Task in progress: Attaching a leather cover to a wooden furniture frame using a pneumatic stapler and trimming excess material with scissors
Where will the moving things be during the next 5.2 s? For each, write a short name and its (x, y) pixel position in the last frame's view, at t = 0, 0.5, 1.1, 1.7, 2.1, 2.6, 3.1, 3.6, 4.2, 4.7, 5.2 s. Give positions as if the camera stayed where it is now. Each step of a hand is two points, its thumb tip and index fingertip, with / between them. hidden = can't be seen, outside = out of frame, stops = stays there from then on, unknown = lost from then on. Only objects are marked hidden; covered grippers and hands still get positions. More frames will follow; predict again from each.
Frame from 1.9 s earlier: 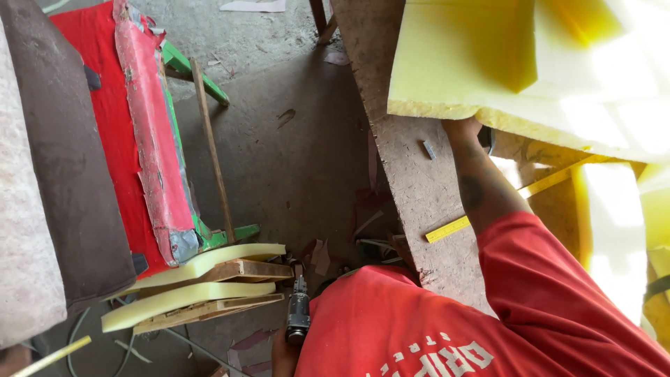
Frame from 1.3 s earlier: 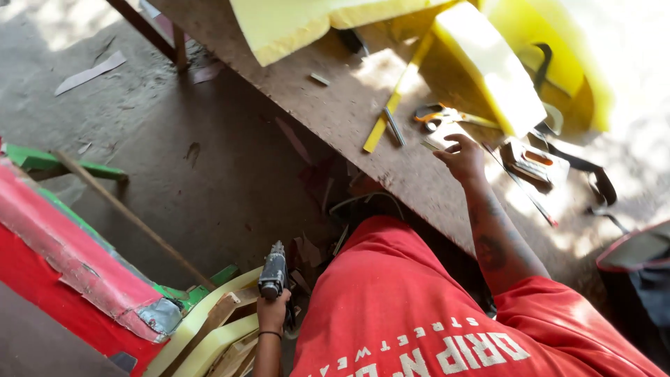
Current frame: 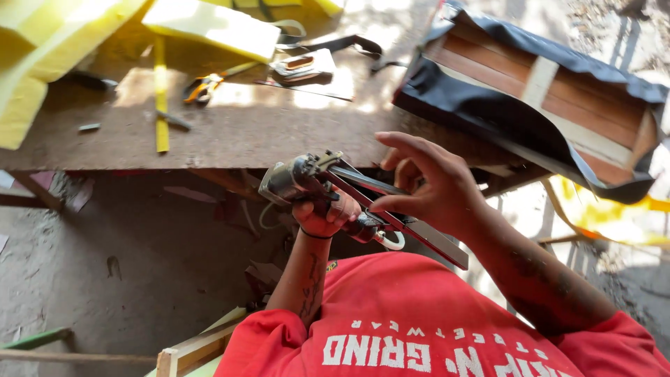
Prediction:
pneumatic stapler: (327, 191) (351, 168) (307, 105) (281, 88) (276, 90) (285, 95) (301, 110) (336, 115) (353, 110) (363, 105) (336, 99)
left hand: (307, 209)/(336, 188) (314, 172)/(335, 146) (272, 113)/(295, 88) (256, 83)/(266, 87) (255, 87)/(266, 93) (264, 98)/(271, 103) (288, 121)/(297, 127) (321, 113)/(334, 104) (334, 101)/(356, 98) (332, 97)/(356, 92) (317, 102)/(333, 98)
right hand: (372, 205)/(383, 137) (466, 237)/(467, 181) (371, 176)/(373, 134) (344, 167)/(347, 124) (337, 162)/(338, 121) (319, 152)/(330, 114) (342, 154)/(348, 127) (385, 179)/(395, 154) (400, 196)/(406, 173) (402, 198)/(403, 166) (387, 181)/(391, 133)

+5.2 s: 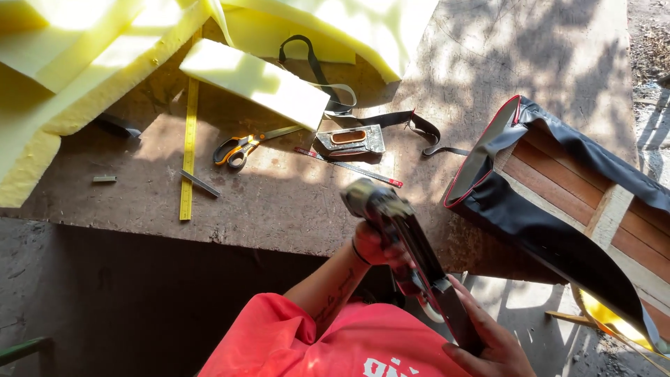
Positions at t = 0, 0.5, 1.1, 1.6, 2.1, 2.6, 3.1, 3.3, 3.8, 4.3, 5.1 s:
pneumatic stapler: (400, 236) (461, 260) (412, 257) (487, 267) (501, 215) (476, 217) (496, 229) (499, 236) (514, 244) (525, 250) (421, 239)
wooden frame with black leather cover: (586, 215) (586, 215) (607, 222) (587, 210) (594, 210) stops
left hand: (378, 238)/(399, 241) (433, 273)/(468, 284) (424, 264)/(422, 278) (507, 292)/(507, 307) (513, 229)/(514, 244) (493, 236)/(487, 245) (512, 243)/(507, 252) (516, 253)/(509, 259) (532, 263)/(528, 273) (542, 270)/(538, 280) (444, 255)/(415, 235)
right hand: (449, 350)/(461, 294) (477, 329)/(479, 289) (533, 213)/(535, 201) (491, 187)/(492, 196) (503, 182)/(504, 195) (509, 187)/(507, 196) (509, 187)/(506, 196) (508, 187)/(505, 195) (505, 189)/(503, 196) (506, 187)/(504, 194) (495, 192)/(494, 194)

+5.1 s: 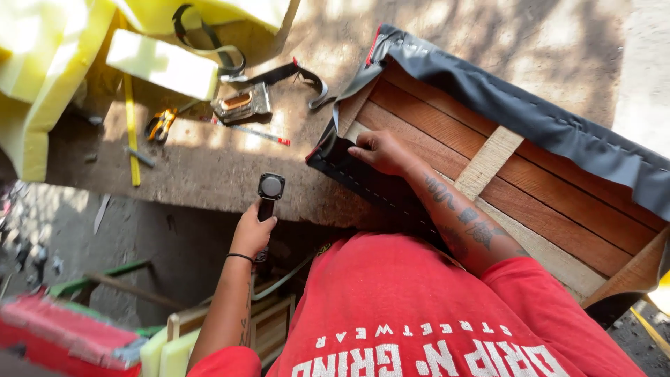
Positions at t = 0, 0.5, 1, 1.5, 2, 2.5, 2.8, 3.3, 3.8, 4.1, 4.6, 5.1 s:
pneumatic stapler: (269, 199) (258, 170) stops
wooden frame with black leather cover: (488, 165) (472, 172) (457, 169) (467, 172) (483, 167) (439, 161) (404, 157) (407, 154) (417, 140) (424, 149) (418, 157) (414, 157)
left hand: (274, 215)/(262, 195) (280, 171)/(277, 157) (337, 121)/(336, 91) (336, 122)/(331, 99) (508, 281)/(542, 236) (539, 211)/(513, 201) (552, 234)/(538, 207) (560, 239)/(549, 234) (618, 205)/(581, 188) (605, 218)/(577, 200) (585, 236)/(556, 220) (608, 223)/(563, 219)
right hand: (350, 148)/(358, 149) (571, 234)/(568, 230) (536, 367)/(566, 375) (561, 334)/(593, 330) (640, 314)/(638, 320) outside/(660, 314) (628, 287)/(645, 273) (605, 244)/(575, 242) (643, 212)/(640, 221) (618, 300)/(632, 254) (578, 266)/(572, 254) (620, 240)/(600, 247)

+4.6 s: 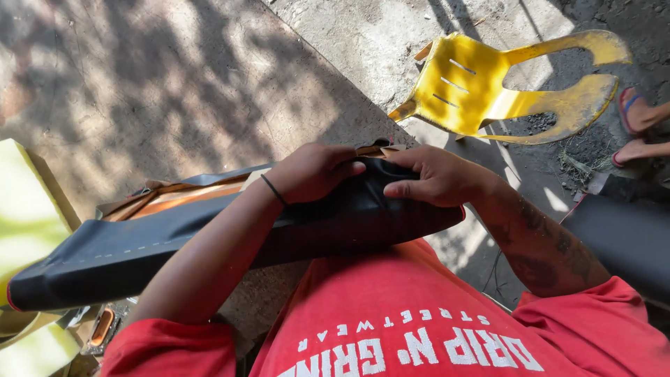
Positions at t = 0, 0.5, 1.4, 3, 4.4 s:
wooden frame with black leather cover: (246, 225) (250, 222) (243, 213) (274, 150) (307, 154)
left hand: (365, 170)/(350, 174) (370, 148)/(356, 167) (368, 150)/(354, 164) (380, 98)/(355, 100) (365, 336)/(351, 327)
right hand: (384, 188)/(378, 182) (389, 147)/(391, 157) (376, 146)/(386, 150) (359, 86)/(343, 86) (337, 117)/(335, 114)

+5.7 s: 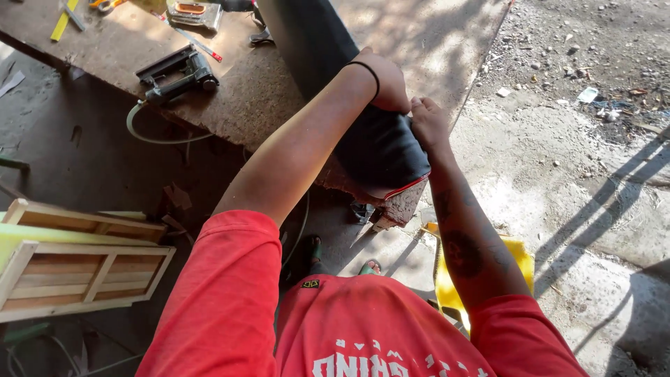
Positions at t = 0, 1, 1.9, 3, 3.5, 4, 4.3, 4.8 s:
wooden frame with black leather cover: (340, 89) (302, 38) (300, 41) (343, 89) (347, 95) (346, 89) (313, 92) (313, 110)
left hand: (413, 105)/(384, 105) (406, 119)/(398, 114) (401, 123)/(396, 123) (422, 147)/(417, 121) (398, 85)/(391, 77) (392, 200)/(378, 166) (330, 166)/(355, 166) (358, 168)/(381, 164)
right hand: (414, 97)/(411, 112) (421, 133)/(429, 142) (402, 93)/(380, 118) (404, 110)/(400, 113) (399, 111)/(398, 119) (395, 123)/(394, 121) (370, 128)/(366, 136) (370, 154)/(371, 171)

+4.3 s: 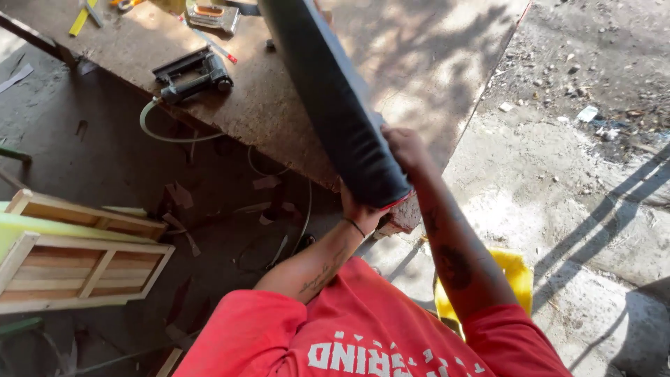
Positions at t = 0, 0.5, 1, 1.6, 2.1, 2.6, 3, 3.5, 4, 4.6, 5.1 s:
pneumatic stapler: (193, 76) (193, 76) (193, 76) (193, 83) (188, 109) (211, 215) (277, 229) (277, 210) (284, 206) (295, 228) (301, 238)
wooden frame with black leather cover: (330, 94) (329, 111) (326, 120) (326, 126) (321, 120) (317, 122) (326, 123) (330, 130) stops
left hand: (342, 166)/(365, 167) (370, 168)/(392, 166) (312, 179)/(346, 189) (217, 107)/(194, 80) (193, 113)/(186, 104) (218, 220)/(214, 234) (270, 248)/(265, 256) (281, 226)/(266, 240) (289, 221)/(280, 233) (297, 244)/(291, 256) (305, 254)/(299, 264)
right hand: (383, 130)/(379, 139) (383, 155)/(383, 172) (364, 167)/(371, 182) (370, 180)/(368, 179) (360, 175)/(362, 185) (338, 198)/(349, 207) stops

